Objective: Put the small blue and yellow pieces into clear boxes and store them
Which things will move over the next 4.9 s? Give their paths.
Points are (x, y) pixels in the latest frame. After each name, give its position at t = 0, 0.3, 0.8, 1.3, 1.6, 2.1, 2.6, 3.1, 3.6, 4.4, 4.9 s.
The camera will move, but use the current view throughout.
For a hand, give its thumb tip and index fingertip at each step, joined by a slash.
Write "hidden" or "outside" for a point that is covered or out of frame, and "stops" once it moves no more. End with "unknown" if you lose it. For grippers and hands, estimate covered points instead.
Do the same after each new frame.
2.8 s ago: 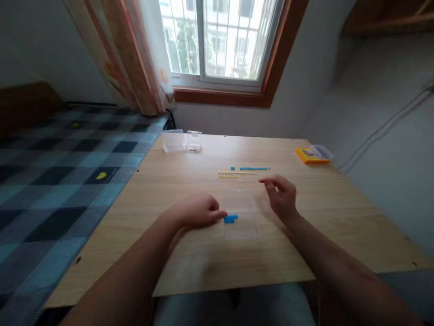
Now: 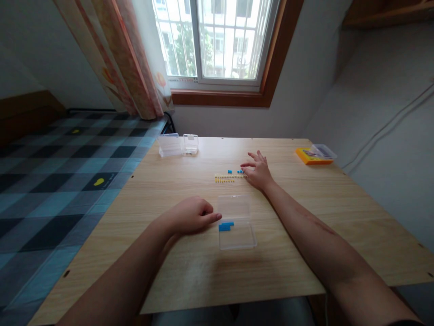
right hand: (242, 168)/(241, 167) (245, 168)/(240, 167) (242, 171)/(239, 169) (243, 171)/(240, 169) (241, 170)/(239, 169) (236, 171)/(233, 169) (238, 168)/(232, 169) (239, 167)/(233, 170) (240, 164)/(239, 165) (234, 172)/(232, 172) (236, 166)/(235, 166)

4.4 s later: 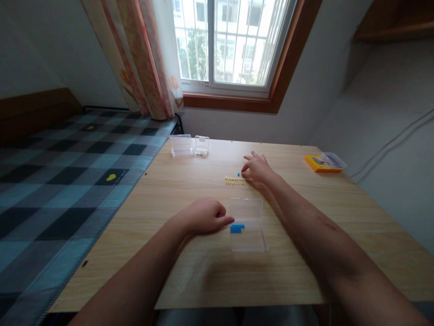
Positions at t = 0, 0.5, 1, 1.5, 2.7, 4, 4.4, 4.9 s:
small blue piece: (243, 175) (245, 168) (262, 238) (249, 234) (244, 229) stops
right hand: (243, 174)/(241, 174) (245, 169)/(244, 168) (265, 238)/(260, 244) (251, 236)/(252, 239) (250, 232)/(249, 239) (267, 169)/(264, 167) (261, 173)/(257, 171) (258, 175)/(255, 173)

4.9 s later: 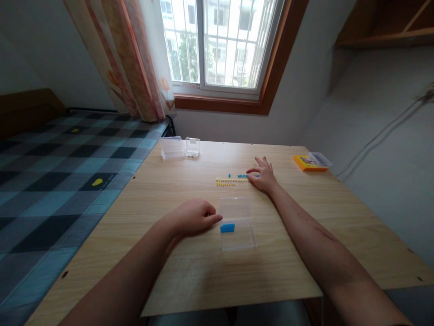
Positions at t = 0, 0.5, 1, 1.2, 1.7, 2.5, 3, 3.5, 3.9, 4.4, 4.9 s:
small blue piece: (248, 176) (248, 175) (266, 188) (243, 230) (236, 227) (237, 230) (236, 227) (236, 226) (234, 225) hidden hidden
left hand: (221, 218)/(208, 228) (221, 218)/(208, 228) (221, 223)/(207, 229) (221, 224)/(207, 229) (221, 223)/(207, 230) (221, 224)/(209, 230) (221, 225)/(209, 229) (221, 224)/(210, 230) (221, 223)/(209, 229) (216, 205)/(206, 219) (215, 203)/(208, 216)
right hand: (249, 176)/(246, 174) (249, 176)/(246, 174) (267, 189)/(263, 187) (249, 232)/(241, 234) (241, 232)/(241, 237) (243, 233)/(243, 239) (242, 232)/(243, 238) (241, 229)/(240, 234) (259, 196)/(254, 195) (255, 178)/(252, 177) (232, 173)/(231, 173)

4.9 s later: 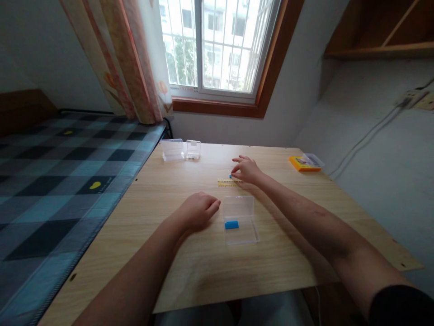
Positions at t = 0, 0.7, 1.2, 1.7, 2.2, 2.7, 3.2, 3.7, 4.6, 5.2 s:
small blue piece: (231, 176) (231, 174) (232, 172) (248, 161) (255, 214) (243, 226) (242, 226) (241, 224) stops
left hand: (219, 202)/(212, 215) (223, 205)/(213, 218) (222, 205)/(213, 218) (225, 211)/(214, 223) (226, 221)/(213, 229) stops
right hand: (233, 174)/(231, 174) (233, 172)/(231, 172) (234, 171)/(233, 173) (249, 160)/(246, 161) (258, 217)/(251, 219) (246, 228)/(250, 233) (248, 228)/(255, 236) stops

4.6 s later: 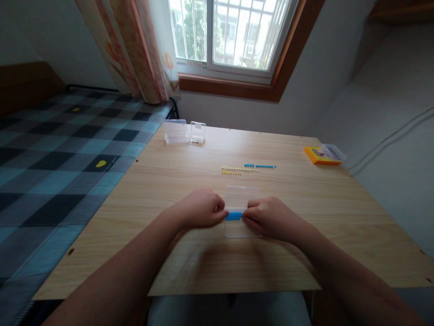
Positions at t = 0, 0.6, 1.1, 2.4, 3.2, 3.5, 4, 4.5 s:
small blue piece: (245, 166) (245, 166) (245, 166) (245, 164) (250, 220) (244, 220) stops
right hand: (250, 218)/(254, 227) (249, 218)/(255, 227) (250, 221)/(253, 228) (247, 165)/(246, 166) (253, 223)/(249, 226) (248, 221)/(246, 227) (247, 220)/(246, 226) (248, 222)/(250, 229)

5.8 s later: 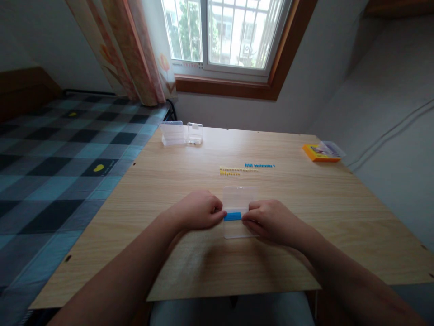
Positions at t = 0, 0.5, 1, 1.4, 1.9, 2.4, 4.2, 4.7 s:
small blue piece: (245, 166) (245, 166) (245, 166) (245, 166) (245, 166) (246, 162) hidden (283, 172)
left hand: (223, 214)/(213, 222) (223, 213)/(212, 221) (225, 203)/(212, 217) (226, 202)/(212, 216) (225, 202)/(212, 217) (225, 202)/(212, 217) (225, 207)/(213, 219) (224, 210)/(212, 219)
right hand: (249, 221)/(254, 229) (268, 188)/(263, 188) (270, 171)/(264, 167) (263, 159)/(259, 153) (256, 158)/(249, 161) (250, 159)/(244, 162) unknown

